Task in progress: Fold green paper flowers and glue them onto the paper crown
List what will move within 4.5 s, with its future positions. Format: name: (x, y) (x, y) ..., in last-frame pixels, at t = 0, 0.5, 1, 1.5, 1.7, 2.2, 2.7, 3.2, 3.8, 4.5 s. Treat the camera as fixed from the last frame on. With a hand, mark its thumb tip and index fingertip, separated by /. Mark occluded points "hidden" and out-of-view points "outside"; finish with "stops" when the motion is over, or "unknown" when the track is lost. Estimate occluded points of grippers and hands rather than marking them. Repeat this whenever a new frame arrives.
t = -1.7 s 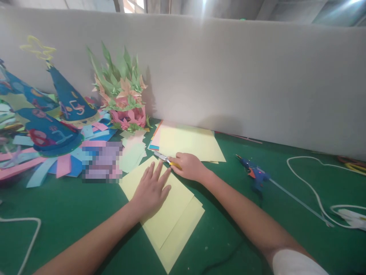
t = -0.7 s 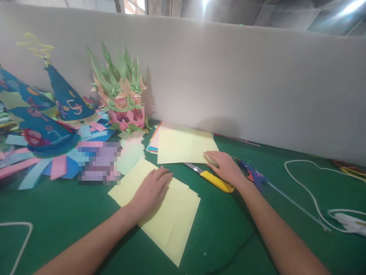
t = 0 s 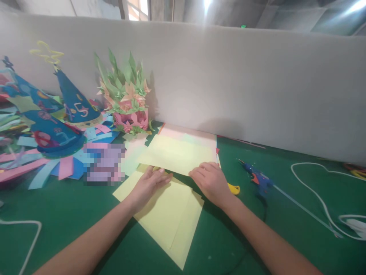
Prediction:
large yellow paper sheet: (178, 155) (177, 154) (144, 148) (153, 154) (149, 150) (145, 149) (179, 184) (169, 193) (169, 185) (173, 203)
left hand: (163, 167)/(154, 160) (161, 164)/(169, 167) (138, 159)/(138, 154) (142, 161)/(141, 156) (139, 160)/(138, 154) (137, 160)/(136, 157) (153, 175)/(157, 173) (151, 170)/(154, 166) (151, 179)/(155, 178) (168, 183)/(167, 181)
right hand: (194, 174)/(191, 178) (192, 174)/(188, 173) (212, 159)/(199, 151) (197, 157)/(194, 162) (194, 159)/(192, 162) (193, 167)/(192, 159) unknown

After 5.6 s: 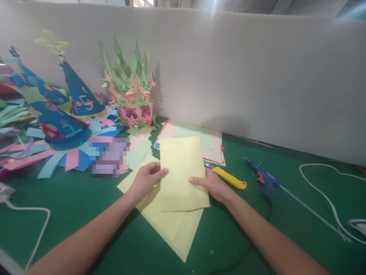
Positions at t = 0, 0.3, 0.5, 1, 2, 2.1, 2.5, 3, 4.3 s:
large yellow paper sheet: (183, 174) (183, 174) (183, 174) (184, 173) (182, 170) (182, 170) (181, 170) (174, 178) (172, 181)
left hand: (169, 169)/(166, 172) (168, 169)/(162, 174) (168, 169)/(161, 174) (166, 165)/(167, 169) (165, 165)/(163, 166) (164, 165)/(162, 166) (164, 166)/(161, 165) (157, 172)/(160, 172) (157, 173)/(156, 167)
right hand: (191, 180)/(187, 170) (191, 180)/(187, 170) (190, 180)/(187, 170) (191, 178)/(188, 169) (191, 178)/(188, 166) (191, 178)/(188, 165) (190, 178)/(188, 165) (189, 181)/(183, 164) (184, 192)/(171, 187)

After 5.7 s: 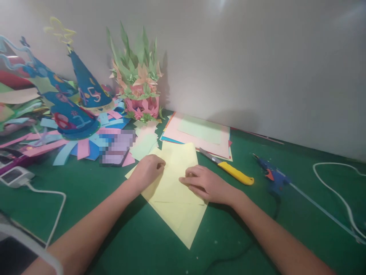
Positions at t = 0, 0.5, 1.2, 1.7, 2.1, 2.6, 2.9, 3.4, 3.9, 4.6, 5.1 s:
yellow utility knife: (229, 169) (229, 169) (229, 169) (229, 169) (229, 169) (229, 169) (229, 169) (229, 169) (229, 169) (224, 163) (216, 177)
large yellow paper sheet: (177, 173) (179, 173) (169, 173) (170, 174) (170, 174) (171, 173) (171, 174) (170, 176) (169, 175) (166, 171) (171, 166)
left hand: (161, 167)/(165, 169) (163, 167)/(164, 170) (153, 164)/(156, 169) (152, 164)/(156, 167) (176, 174)/(181, 177) (184, 175)/(190, 172) (189, 168)/(187, 166) (190, 161)/(188, 158) (177, 150)/(173, 145) (154, 140)/(154, 134) (155, 148)/(153, 143)
right hand: (190, 186)/(180, 182) (197, 171)/(192, 166) (187, 182)/(187, 180) (186, 211)/(183, 179) (186, 211)/(191, 186) (185, 208)/(192, 185) (186, 210)/(192, 185) (186, 210)/(191, 186) (186, 211)/(191, 185) (223, 167)/(221, 162) (220, 181)/(212, 173)

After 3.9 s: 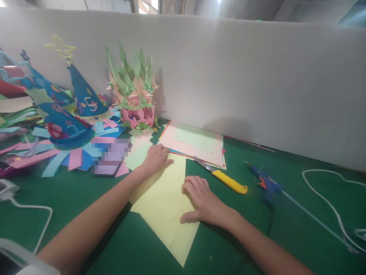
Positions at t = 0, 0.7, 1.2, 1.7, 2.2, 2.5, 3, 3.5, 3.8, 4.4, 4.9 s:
yellow utility knife: (222, 176) (217, 173) (208, 188) (207, 186) (207, 184) (208, 187) (206, 188) (208, 187) (208, 185) (201, 179) (203, 181)
large yellow paper sheet: (164, 185) (160, 181) (165, 176) (167, 177) (166, 177) (166, 180) (164, 182) (164, 181) (164, 181) (163, 182) (165, 186)
left hand: (171, 159)/(168, 154) (148, 149)/(148, 144) (150, 158)/(148, 152) (150, 157)/(148, 152) (188, 177)/(190, 167) (185, 181)/(190, 173) (183, 185)/(186, 173) (183, 186)/(186, 172) (183, 186)/(184, 170) (183, 186)/(182, 169) (179, 177)/(179, 169)
right hand: (180, 224)/(185, 195) (217, 176)/(214, 171) (213, 190)/(206, 183) (209, 189)/(201, 183) (211, 187)/(203, 182) (214, 190)/(204, 185) (211, 193)/(202, 187) (213, 191)/(204, 186) (212, 189)/(204, 185) (204, 181)/(197, 177) (209, 185)/(200, 181)

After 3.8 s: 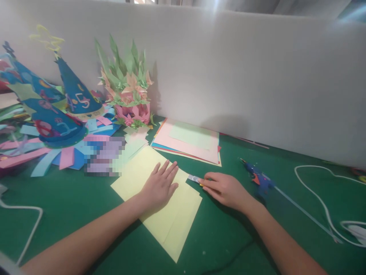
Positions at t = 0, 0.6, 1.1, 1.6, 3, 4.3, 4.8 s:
yellow utility knife: (202, 183) (196, 176) (198, 179) (196, 180) (192, 175) (176, 162) (179, 152)
large yellow paper sheet: (158, 180) (158, 180) (160, 184) (160, 185) (166, 190) stops
left hand: (177, 183)/(179, 168) (177, 183)/(177, 167) (173, 175)/(173, 167) (172, 174)/(170, 166) (169, 172)/(166, 161) (168, 174)/(161, 156) (168, 173)/(163, 156)
right hand: (206, 187)/(199, 182) (198, 179)/(191, 175) (204, 182)/(195, 178) (202, 183)/(193, 180) (196, 178)/(188, 175) (176, 164)/(172, 161) (182, 157)/(177, 152)

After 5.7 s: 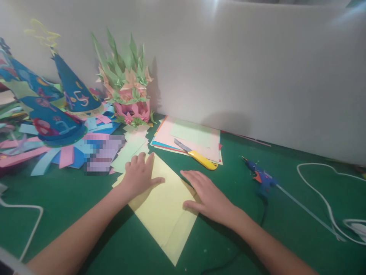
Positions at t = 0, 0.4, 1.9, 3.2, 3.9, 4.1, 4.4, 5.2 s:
large yellow paper sheet: (163, 192) (162, 192) (162, 192) (166, 185) (171, 177) (173, 172) (173, 173) (170, 176)
stack of yellow half sheets: (174, 238) (176, 234) (175, 227) (176, 215) (171, 202) stops
left hand: (164, 177)/(153, 153) (163, 175)/(153, 155) (165, 183)/(165, 161) (164, 185)/(167, 174) (164, 172)/(167, 169) (157, 165)/(162, 163) (166, 175)/(166, 169) (154, 195)/(167, 168)
right hand: (182, 209)/(179, 175) (185, 218)/(181, 173) (183, 232)/(175, 181) (189, 183)/(183, 163) (192, 178)/(181, 166) (187, 186)/(174, 178) (183, 193)/(171, 185) (181, 199)/(169, 188)

